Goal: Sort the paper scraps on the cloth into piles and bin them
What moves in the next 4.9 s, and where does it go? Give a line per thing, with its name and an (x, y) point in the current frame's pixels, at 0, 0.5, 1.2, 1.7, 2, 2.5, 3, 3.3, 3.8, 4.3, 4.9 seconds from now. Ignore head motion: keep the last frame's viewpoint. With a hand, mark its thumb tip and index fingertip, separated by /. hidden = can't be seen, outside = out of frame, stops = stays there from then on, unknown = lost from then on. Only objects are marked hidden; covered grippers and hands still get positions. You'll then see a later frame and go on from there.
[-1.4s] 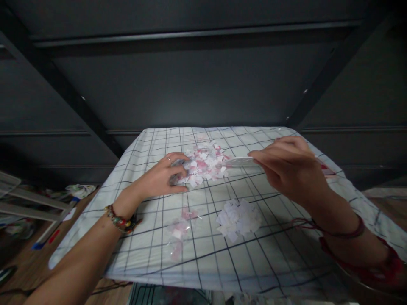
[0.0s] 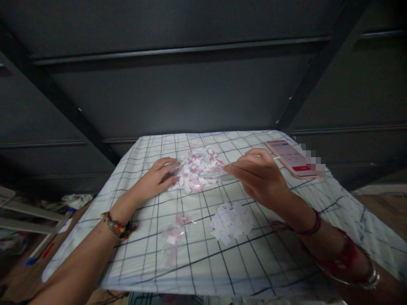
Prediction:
clear plastic set square: (219, 171) (217, 178) (218, 182) (216, 178) (217, 182) (212, 184) (218, 186) (215, 192) (217, 192) (216, 193) (212, 207)
pink paper scrap: (198, 188) (197, 194) (198, 197) (199, 199) (198, 201) (198, 202) (198, 204) (193, 211) (190, 215) hidden hidden
left hand: (177, 177)/(181, 166) (177, 179)/(181, 169) (181, 201)/(186, 167) (180, 202)/(184, 165) unknown
right hand: (236, 169)/(224, 174) (238, 175)/(225, 181) (235, 177)/(222, 184) (232, 175)/(221, 180) (233, 177)/(222, 183) (236, 178)/(223, 186) (238, 179)/(224, 187) (239, 183)/(224, 193) (236, 185)/(223, 192) (234, 188)/(223, 196) (234, 197)/(223, 208)

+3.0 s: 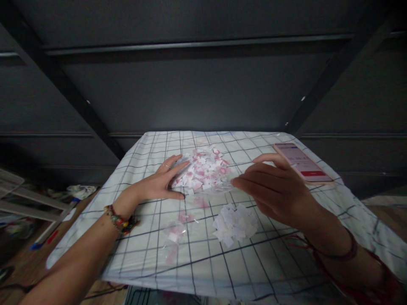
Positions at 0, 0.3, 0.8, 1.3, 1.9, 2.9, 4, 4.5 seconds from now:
clear plastic set square: (226, 186) (223, 192) (226, 192) (224, 193) (219, 207) (216, 193) (235, 177) (225, 185)
pink paper scrap: (202, 203) (196, 210) (193, 214) hidden hidden hidden hidden hidden
right hand: (248, 180)/(233, 187) (249, 184)/(233, 194) (246, 187)/(232, 192) (244, 190)/(231, 197) (244, 199)/(232, 210) (233, 187)/(223, 195) (253, 172)/(240, 178) (241, 182)/(231, 186)

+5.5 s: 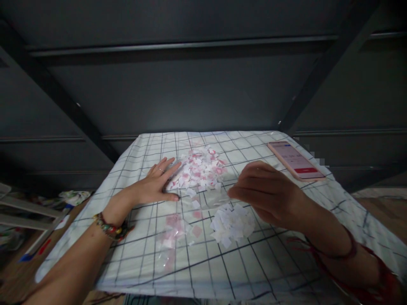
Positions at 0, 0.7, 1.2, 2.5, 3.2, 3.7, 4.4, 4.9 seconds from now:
clear plastic set square: (223, 197) (231, 186) (232, 184) (218, 180) (216, 186) (220, 188) (217, 204) (235, 181)
pink paper scrap: (197, 214) (188, 219) stops
white paper scrap: (196, 204) (204, 205) (216, 208) hidden hidden hidden hidden hidden
right hand: (241, 191)/(228, 199) (249, 185)/(236, 191) (253, 179)/(241, 186) (240, 180)/(224, 183) (239, 183)/(223, 187) (242, 186)/(227, 192) (233, 204)/(224, 207) (255, 173)/(244, 179)

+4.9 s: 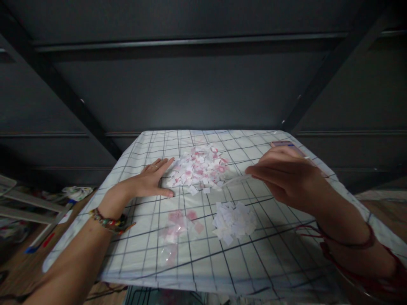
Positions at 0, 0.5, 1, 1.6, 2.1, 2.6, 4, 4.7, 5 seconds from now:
clear plastic set square: (239, 178) (232, 184) (236, 181) (242, 178) (247, 174) (246, 180) (232, 189) (216, 188) (216, 188)
white paper scrap: hidden (203, 201) (213, 195) (217, 199) (218, 202) (218, 203) hidden hidden hidden
right hand: (260, 171)/(248, 176) (251, 179)/(239, 185) (256, 175)/(242, 181) (260, 170)/(250, 176) (265, 166)/(255, 173) (261, 170)/(255, 180) (253, 186)/(238, 192) (235, 185)/(222, 190) (233, 186)/(223, 190)

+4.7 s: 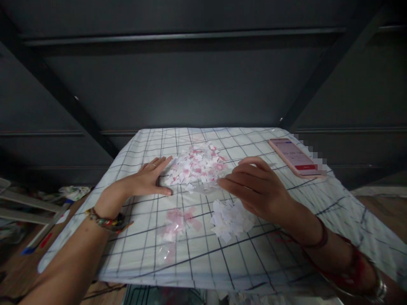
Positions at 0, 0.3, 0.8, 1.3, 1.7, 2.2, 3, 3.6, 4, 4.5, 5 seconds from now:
clear plastic set square: (214, 186) (214, 185) (212, 190) (209, 198) (211, 193) (215, 187) (236, 183) (243, 156) (236, 166) (248, 168) (246, 172)
right hand: (233, 183)/(220, 187) (231, 183)/(220, 188) (222, 192)/(216, 197) (221, 198)/(216, 203) (221, 196)/(216, 200) (233, 181)/(223, 188) (255, 174)/(245, 182) (259, 154)/(245, 155) (256, 162)/(239, 166) (266, 160)/(250, 166) (267, 163)/(253, 170)

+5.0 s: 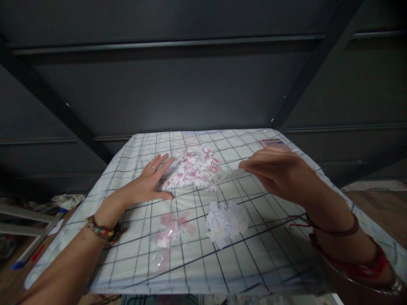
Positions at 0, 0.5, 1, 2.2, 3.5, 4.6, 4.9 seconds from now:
clear plastic set square: (235, 175) (243, 176) (209, 195) (241, 176) (230, 174) (231, 182) (217, 187)
right hand: (254, 166)/(241, 172) (260, 166)/(250, 175) (229, 189)/(219, 195) (257, 166)/(249, 174) (249, 169)/(235, 174) (251, 173)/(236, 178) (241, 181)/(226, 188)

